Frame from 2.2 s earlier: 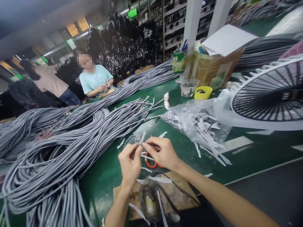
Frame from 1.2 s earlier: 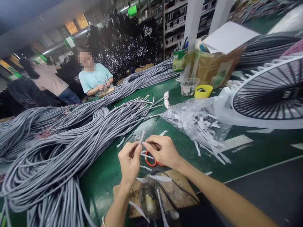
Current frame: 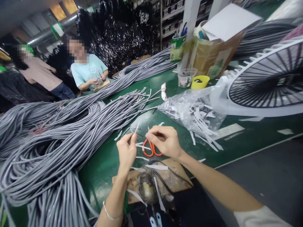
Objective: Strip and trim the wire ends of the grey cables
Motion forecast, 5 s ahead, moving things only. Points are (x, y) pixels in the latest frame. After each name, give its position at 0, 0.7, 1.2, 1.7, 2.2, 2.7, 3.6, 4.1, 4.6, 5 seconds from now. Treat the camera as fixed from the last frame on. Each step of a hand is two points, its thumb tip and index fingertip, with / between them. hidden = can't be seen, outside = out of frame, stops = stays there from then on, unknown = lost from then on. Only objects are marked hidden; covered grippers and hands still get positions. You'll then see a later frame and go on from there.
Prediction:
grey cable end: (136, 130) (142, 133) (142, 136) (140, 137) (141, 145) (144, 141) (138, 130) (136, 131) (141, 133) (135, 132)
left hand: (136, 135)/(139, 138) (143, 138)/(145, 139) (145, 140)/(147, 147) (140, 139)/(144, 151) (134, 135)/(138, 142) (133, 133)/(136, 136) (139, 136)/(139, 133) (139, 137)/(138, 134) (141, 138)/(142, 134) (136, 138)/(137, 138)
right hand: (146, 132)/(148, 139) (143, 133)/(146, 138) (142, 133)/(147, 138) (141, 133)/(147, 138) (141, 133)/(150, 140) (144, 130)/(152, 138) (141, 134)/(143, 142) (141, 134)/(144, 143) (141, 130)/(145, 139) (169, 106)/(174, 113)

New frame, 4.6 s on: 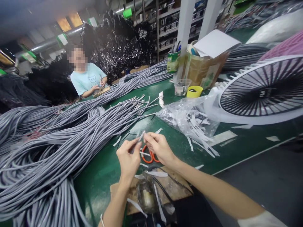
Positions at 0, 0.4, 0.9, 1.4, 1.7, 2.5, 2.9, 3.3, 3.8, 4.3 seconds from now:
grey cable end: (141, 137) (135, 137) (143, 141) (141, 138) (140, 138) (144, 140) (144, 141) (145, 140) (146, 141) (144, 139)
left hand: (141, 143)/(142, 139) (137, 143)/(137, 143) (142, 146)/(142, 155) (142, 143)/(140, 148) (140, 143)/(136, 141) (144, 146)/(141, 143) (144, 145)/(142, 143) (146, 146)/(142, 145) stops
right hand: (142, 134)/(145, 144) (169, 112)/(173, 119) (141, 145)/(139, 143) (139, 141)/(145, 142) (141, 139)/(144, 142) (142, 146)/(140, 141) (142, 145)/(142, 144) (141, 143)/(144, 143) (143, 143)/(145, 144) (141, 142)/(148, 145)

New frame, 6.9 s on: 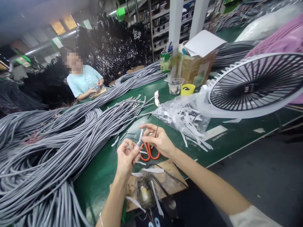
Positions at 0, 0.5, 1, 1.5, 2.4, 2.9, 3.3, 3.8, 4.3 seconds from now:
thin dark pick tool: (156, 132) (154, 136) (149, 141) (150, 140) (151, 141) (151, 141) (151, 141) (151, 143) (154, 142)
left hand: (139, 145)/(131, 150) (135, 145)/(133, 153) (135, 144)/(134, 149) (137, 143)/(133, 144) (141, 145)/(137, 153) (141, 145)/(136, 154) (141, 146)/(136, 155) (143, 146)/(137, 155) (143, 147)/(144, 148)
right hand: (141, 139)/(140, 129) (144, 135)/(144, 136) (140, 138)/(142, 145) (142, 138)/(146, 145) (142, 139)/(142, 144) (142, 140)/(143, 144) (142, 140)/(142, 143) (143, 141)/(146, 146) (146, 137)/(148, 144)

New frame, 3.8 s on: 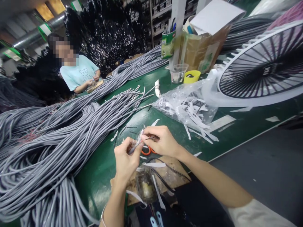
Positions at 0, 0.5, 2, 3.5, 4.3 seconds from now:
grey cable end: (139, 139) (142, 135) (143, 138) (140, 147) (142, 146)
left hand: (142, 142)/(136, 152) (143, 142)/(143, 144) (141, 146)/(142, 152) (142, 146)/(140, 158) (147, 148)/(142, 158)
right hand: (142, 136)/(145, 142) (145, 132)/(148, 139) (147, 138)/(150, 142) (145, 139)/(150, 143) (143, 144)/(148, 145)

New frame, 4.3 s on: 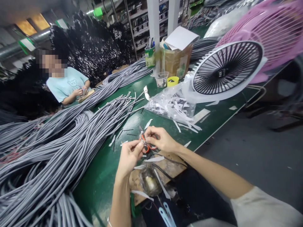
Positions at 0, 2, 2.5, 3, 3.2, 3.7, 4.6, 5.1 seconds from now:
grey cable end: (143, 141) (133, 135) (136, 139) (135, 135) (130, 134) (132, 133) (135, 131) (133, 131)
left hand: (148, 141)/(144, 153) (129, 143)/(131, 135) (135, 144)/(137, 136) (135, 142)/(135, 137) (130, 137)/(132, 140) (134, 135)/(130, 135) (135, 135)/(134, 133) (135, 135)/(133, 135)
right hand: (143, 138)/(148, 140) (134, 142)/(134, 130) unknown

